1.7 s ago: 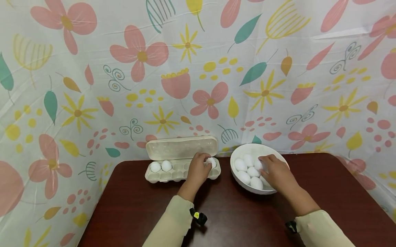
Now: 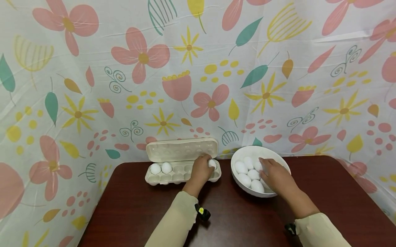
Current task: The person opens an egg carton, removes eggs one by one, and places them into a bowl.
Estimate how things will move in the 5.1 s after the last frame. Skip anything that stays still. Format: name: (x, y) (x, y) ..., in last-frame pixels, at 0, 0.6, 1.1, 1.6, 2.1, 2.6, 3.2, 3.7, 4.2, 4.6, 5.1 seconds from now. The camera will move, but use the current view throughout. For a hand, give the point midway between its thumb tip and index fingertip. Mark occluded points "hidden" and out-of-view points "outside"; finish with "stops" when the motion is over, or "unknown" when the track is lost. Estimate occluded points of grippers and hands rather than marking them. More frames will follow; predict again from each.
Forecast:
white egg: (212, 164) (211, 160) (214, 157) (217, 163) (218, 169) (218, 175) (219, 179) (219, 178) (224, 176) (230, 174) (238, 172)
left hand: (219, 163) (219, 159) (222, 156) (225, 161) (226, 168) (227, 174) (228, 177) (227, 176) (222, 169) (211, 162) (201, 158)
right hand: (266, 165) (267, 161) (261, 162) (248, 166) (235, 174) (227, 180) (226, 180) (226, 179) (229, 176) (236, 173) (243, 172)

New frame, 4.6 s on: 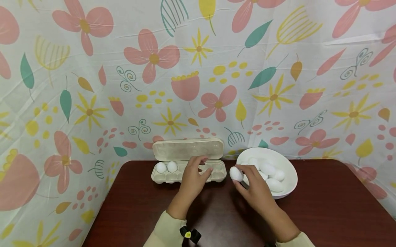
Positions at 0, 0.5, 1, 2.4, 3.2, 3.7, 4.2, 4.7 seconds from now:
white egg: (236, 174) (244, 172) (251, 172) (257, 172) (257, 174) (258, 174) stops
white egg: (172, 167) (172, 167) hidden hidden (174, 165) (175, 165) (175, 163) (180, 159)
left hand: (217, 162) (207, 158) (196, 156) (181, 162) (182, 164) (182, 164) (184, 161) (189, 158)
right hand: (241, 174) (249, 173) (257, 172) (264, 172) (264, 174) (265, 175) (267, 174) (264, 169)

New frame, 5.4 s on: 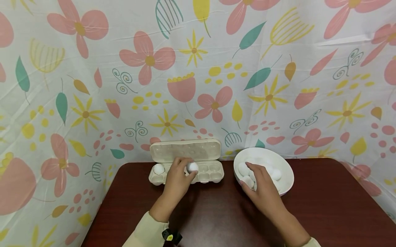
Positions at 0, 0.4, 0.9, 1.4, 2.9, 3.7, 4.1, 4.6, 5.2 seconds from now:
white egg: (192, 167) (200, 174) (210, 185) (215, 190) (226, 186) (242, 180) (251, 180) (261, 178) (268, 176)
left hand: (202, 167) (209, 173) (218, 183) (224, 188) (209, 175) (191, 167) (184, 166) (174, 163) (167, 165)
right hand: (250, 173) (242, 178) (228, 188) (223, 193) (232, 187) (248, 180) (256, 180) (267, 178) (276, 177)

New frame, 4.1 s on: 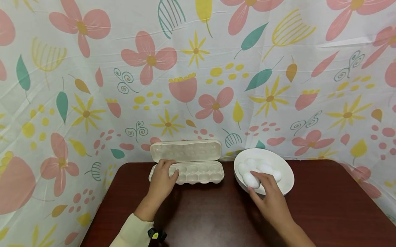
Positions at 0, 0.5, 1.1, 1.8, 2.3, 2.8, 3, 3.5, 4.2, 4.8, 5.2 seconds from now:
white egg: (251, 180) (262, 179) (269, 177) (270, 177) (268, 178) stops
white egg: (159, 168) (160, 168) (160, 167) (160, 168) (160, 167) (160, 168) (160, 168) (160, 168) (160, 166) (161, 165) (170, 165)
left hand: (184, 166) (174, 164) (168, 165) (167, 167) (167, 167) (168, 167) (168, 167) (168, 166) (168, 165) (169, 163) (178, 165)
right hand: (257, 180) (268, 179) (276, 178) (277, 178) (274, 178) (272, 178) (272, 177) (274, 176) (275, 177) (271, 172) (262, 175)

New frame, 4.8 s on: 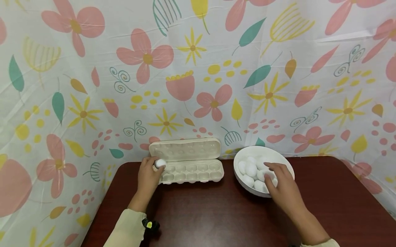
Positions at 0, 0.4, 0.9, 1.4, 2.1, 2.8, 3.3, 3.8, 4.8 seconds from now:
white egg: (160, 164) (169, 164) (185, 176) (198, 190) (213, 203) (216, 204) (232, 189) (247, 178) (253, 180)
left hand: (168, 162) (177, 164) (194, 177) (208, 191) (222, 204) (224, 203) (212, 195) (203, 191) (197, 191)
right hand: (271, 170) (262, 173) (243, 186) (228, 200) (223, 207) (224, 206) (239, 191) (255, 179) (261, 180)

